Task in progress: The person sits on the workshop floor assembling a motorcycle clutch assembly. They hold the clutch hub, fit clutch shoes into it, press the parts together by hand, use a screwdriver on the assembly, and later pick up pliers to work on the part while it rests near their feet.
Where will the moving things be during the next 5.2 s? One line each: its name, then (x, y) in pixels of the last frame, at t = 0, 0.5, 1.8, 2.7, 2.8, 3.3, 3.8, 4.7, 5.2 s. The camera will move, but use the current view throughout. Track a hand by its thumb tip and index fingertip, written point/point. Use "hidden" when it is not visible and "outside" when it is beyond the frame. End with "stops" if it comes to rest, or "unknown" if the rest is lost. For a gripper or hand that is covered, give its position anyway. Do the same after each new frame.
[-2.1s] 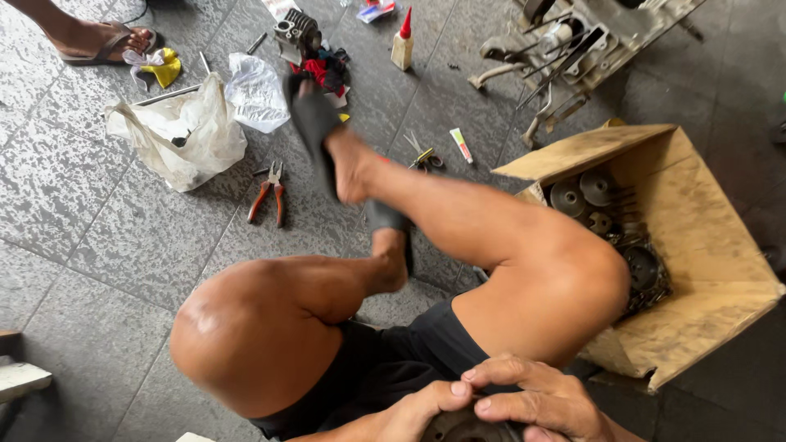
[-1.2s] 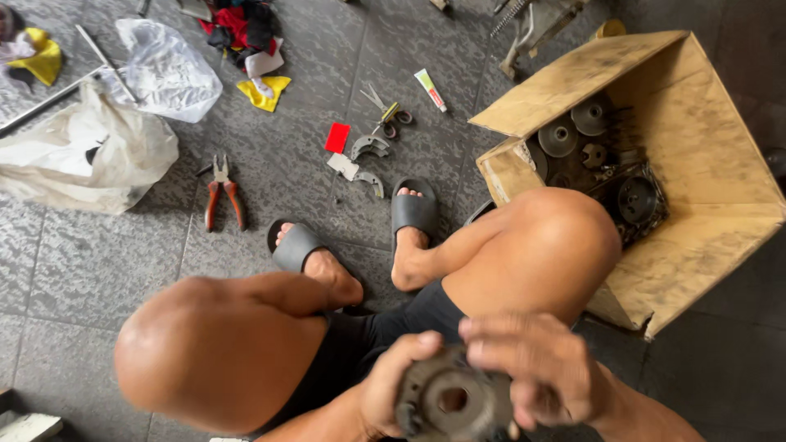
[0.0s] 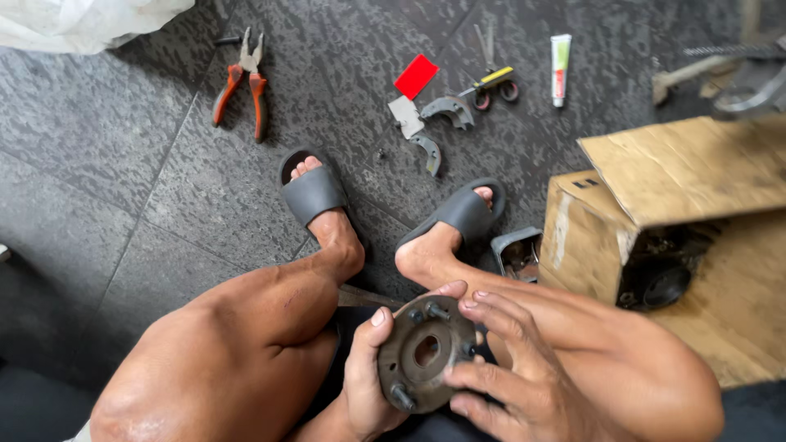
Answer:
round metal clutch hub plate: (426, 351) (421, 257) (306, 298) (321, 352) (327, 355) (364, 389) (367, 397) (346, 339) (367, 308)
curved gray clutch shoe: (429, 151) (429, 151) (441, 164) (455, 311) (453, 319) (435, 371) (433, 385) (427, 317) (418, 348)
left hand: (382, 308)/(459, 291) (352, 238)/(420, 201) (241, 312)/(299, 219) (261, 382)/(362, 268) (267, 395)/(375, 284) outside/(382, 340) outside/(396, 351) (295, 377)/(371, 280) (321, 289)/(391, 233)
right hand: (459, 402)/(457, 378) (509, 314)/(492, 275) (424, 162)/(437, 138) (445, 333)/(444, 269) (446, 345)/(447, 276) (415, 370)/(447, 261) (383, 365)/(424, 260) (404, 325)/(409, 262) (402, 410)/(459, 278)

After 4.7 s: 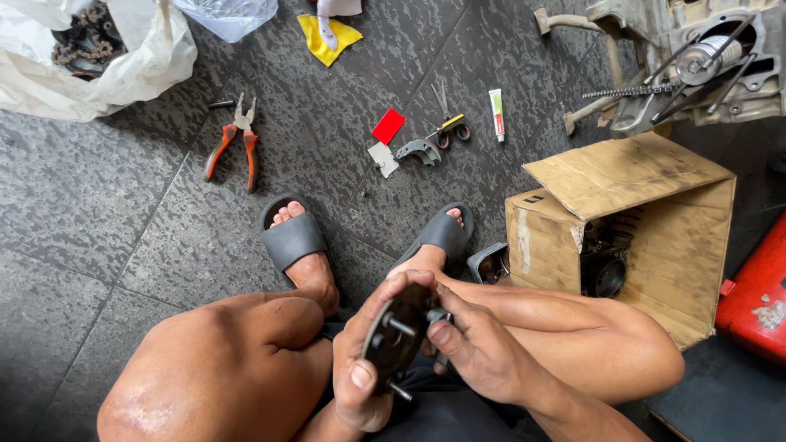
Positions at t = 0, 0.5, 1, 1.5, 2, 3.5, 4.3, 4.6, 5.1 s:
round metal clutch hub plate: (395, 335) (400, 312) (415, 319) (401, 313) (406, 330) (421, 326) (418, 313) (420, 310) (404, 302)
curved gray clutch shoe: (438, 325) (441, 346) (447, 356) (436, 339) (451, 332) (454, 360) (447, 342) (450, 328) (420, 312)
left hand: (362, 373)/(403, 284) (360, 299)/(406, 246) (372, 299)/(416, 246) (366, 308)/(393, 241) (389, 366)/(418, 263) (381, 318)/(432, 254) (382, 287)/(412, 239) (372, 276)/(411, 247) (353, 274)/(425, 258)
right hand: (430, 326)/(415, 277) (442, 407)/(474, 270) (421, 400)/(469, 296) (458, 387)/(488, 293) (454, 336)/(474, 259) (436, 419)/(479, 287) (433, 405)/(433, 251) (482, 361)/(428, 241) (451, 282)/(407, 275)

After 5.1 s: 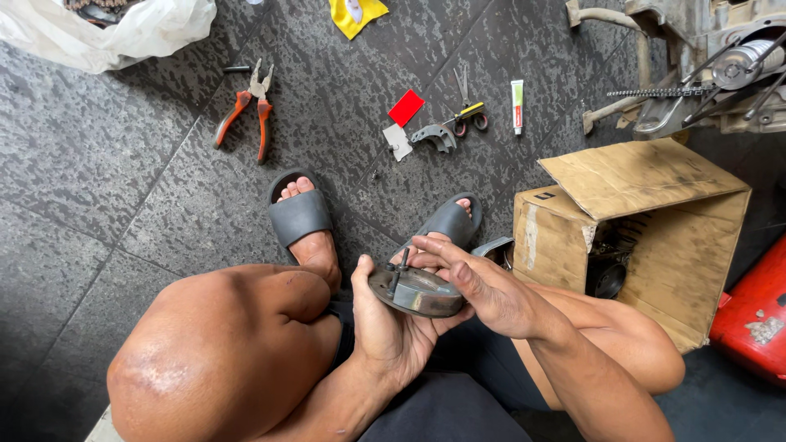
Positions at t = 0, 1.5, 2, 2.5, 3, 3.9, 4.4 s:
round metal clutch hub plate: (411, 287) (404, 293) (418, 293) (421, 281) (413, 277) (434, 330) (427, 314)
curved gray clutch shoe: (427, 298) (398, 302) (412, 308) (426, 294) (451, 298) (456, 299) (437, 277)
left hand: (362, 254)/(436, 245) (370, 259)/(439, 267) (379, 254)/(450, 257) (372, 249)/(432, 249) (364, 270)/(396, 210) (416, 366)/(429, 259) (400, 284)/(438, 254)
right hand: (466, 270)/(417, 260) (426, 314)/(449, 283) (445, 321)/(511, 264) (455, 306)/(516, 257) (493, 275)/(474, 222) (494, 233)/(430, 256) (450, 149)/(470, 115)

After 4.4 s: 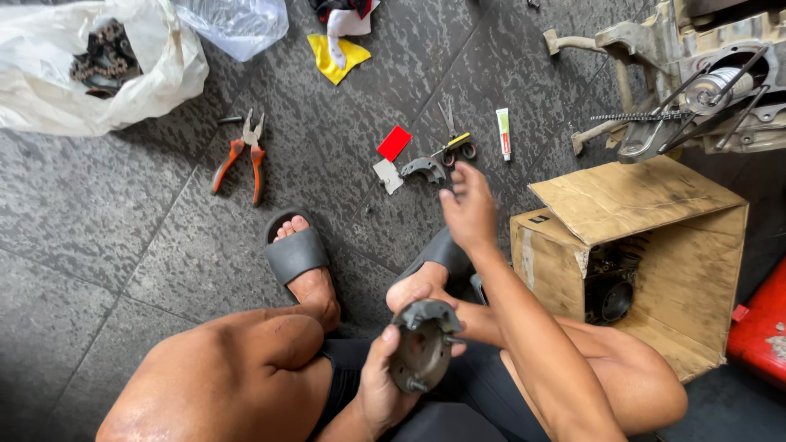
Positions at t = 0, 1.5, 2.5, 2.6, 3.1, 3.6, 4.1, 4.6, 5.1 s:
round metal clutch hub plate: (420, 351) (391, 352) (400, 347) (404, 350) (407, 350) (408, 351) (406, 358) (418, 346) (417, 343)
curved gray clutch shoe: (429, 313) (386, 319) (416, 329) (420, 333) (427, 332) (428, 334) (421, 334) (415, 304) (411, 308)
curved gray clutch shoe: (427, 169) (458, 319) (465, 338) (473, 334) (473, 343) (470, 346) (450, 380) (465, 364) (454, 350)
left hand: (390, 322)/(430, 288) (364, 369)/(395, 279) (397, 380)/(425, 289) (406, 390)/(428, 293) (402, 386)/(437, 295) (406, 396)/(440, 299) (399, 385)/(430, 289) (386, 301)/(423, 289) (371, 302)/(440, 281)
right hand: (438, 181)/(455, 148) (458, 332)/(478, 280) (462, 338)/(473, 285) (468, 342)/(479, 281) (466, 339)/(492, 286) (463, 339)/(486, 293) (463, 340)/(487, 280) (444, 420)/(459, 291) (470, 354)/(430, 282)

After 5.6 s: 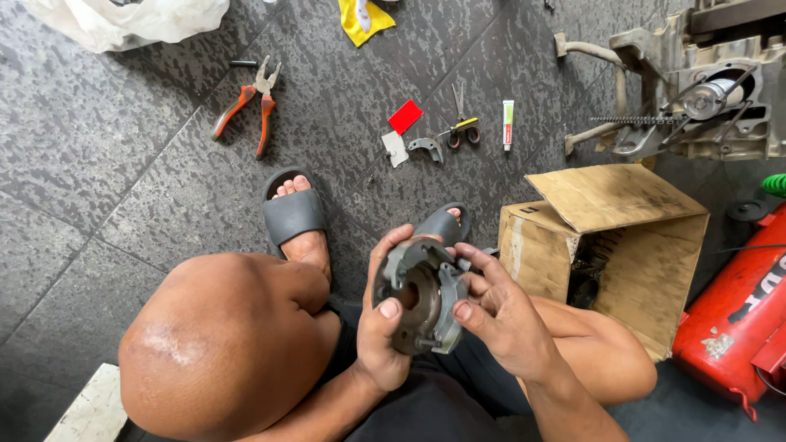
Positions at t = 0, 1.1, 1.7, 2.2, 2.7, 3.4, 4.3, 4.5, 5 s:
round metal clutch hub plate: (414, 297) (440, 326) (432, 306) (441, 309) (449, 312) (458, 371) (410, 279) (411, 281) (414, 293)
curved gray clutch shoe: (403, 260) (460, 307) (427, 258) (434, 262) (448, 269) hidden (385, 297) (388, 298) (387, 290)
curved gray clutch shoe: (448, 309) (466, 355) (478, 332) (483, 330) (484, 332) (485, 403) (425, 242) (427, 239) (426, 250)
curved gray clutch shoe: (427, 146) (427, 146) (427, 146) (427, 146) (427, 146) (427, 146) (450, 168) (491, 243) (471, 307)
left hand: (393, 299)/(410, 231) (448, 363)/(463, 267) (404, 269)/(435, 245) (419, 284)/(444, 247) (428, 268)/(463, 256) (438, 293)/(502, 314) (350, 266)/(399, 222) (370, 286)/(396, 223) (380, 315)/(402, 231)
right hand: (459, 305)/(462, 247) (486, 315)/(481, 262) (448, 382)/(481, 261) (450, 377)/(485, 260) (476, 395)/(447, 243) (471, 421)/(484, 355) (441, 172)/(446, 150) (495, 223)/(473, 202) (485, 289)/(465, 252)

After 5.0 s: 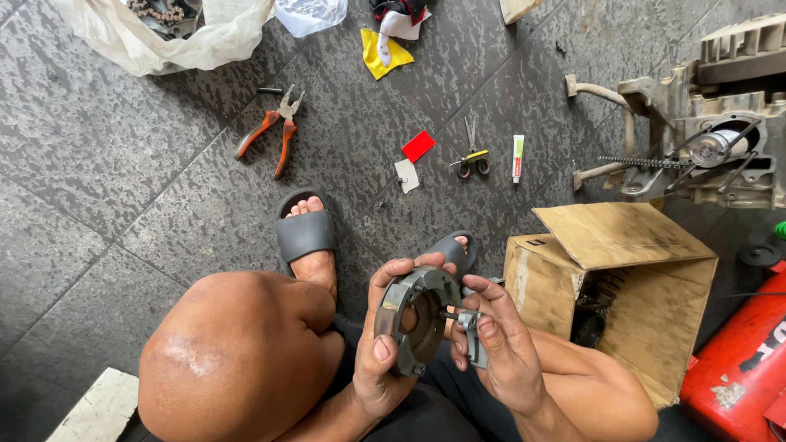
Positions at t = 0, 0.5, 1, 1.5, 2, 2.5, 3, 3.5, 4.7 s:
round metal clutch hub plate: (416, 322) (420, 338) (430, 363) (435, 372) (417, 328) (439, 339) (447, 341) (436, 338) (426, 342)
curved gray clutch shoe: (391, 317) (397, 332) (435, 371) (442, 383) (398, 329) (424, 344) (442, 345) (436, 345) (403, 328)
curved gray clutch shoe: (431, 280) (440, 296) (466, 326) (468, 336) (440, 291) (445, 296) (453, 298) (439, 294) (438, 290)
curved gray clutch shoe: (473, 338) (456, 358) (467, 367) (459, 370) (448, 375) (461, 378) (462, 373) (445, 372) (444, 364)
left hand: (383, 342)/(408, 260) (395, 364)/(428, 273) (426, 423)/(462, 315) outside/(471, 324) (385, 292)/(427, 261) (411, 297)/(441, 261) (431, 312)/(450, 267) (418, 305)/(433, 268) (401, 360)/(416, 272)
right hand: (487, 321)/(469, 282) (473, 331)/(454, 286) (483, 365)/(459, 307) (488, 369)/(456, 323) outside/(508, 302) (427, 413)/(491, 280) (444, 415)/(494, 308) (434, 399)/(456, 375) (485, 369)/(456, 311)

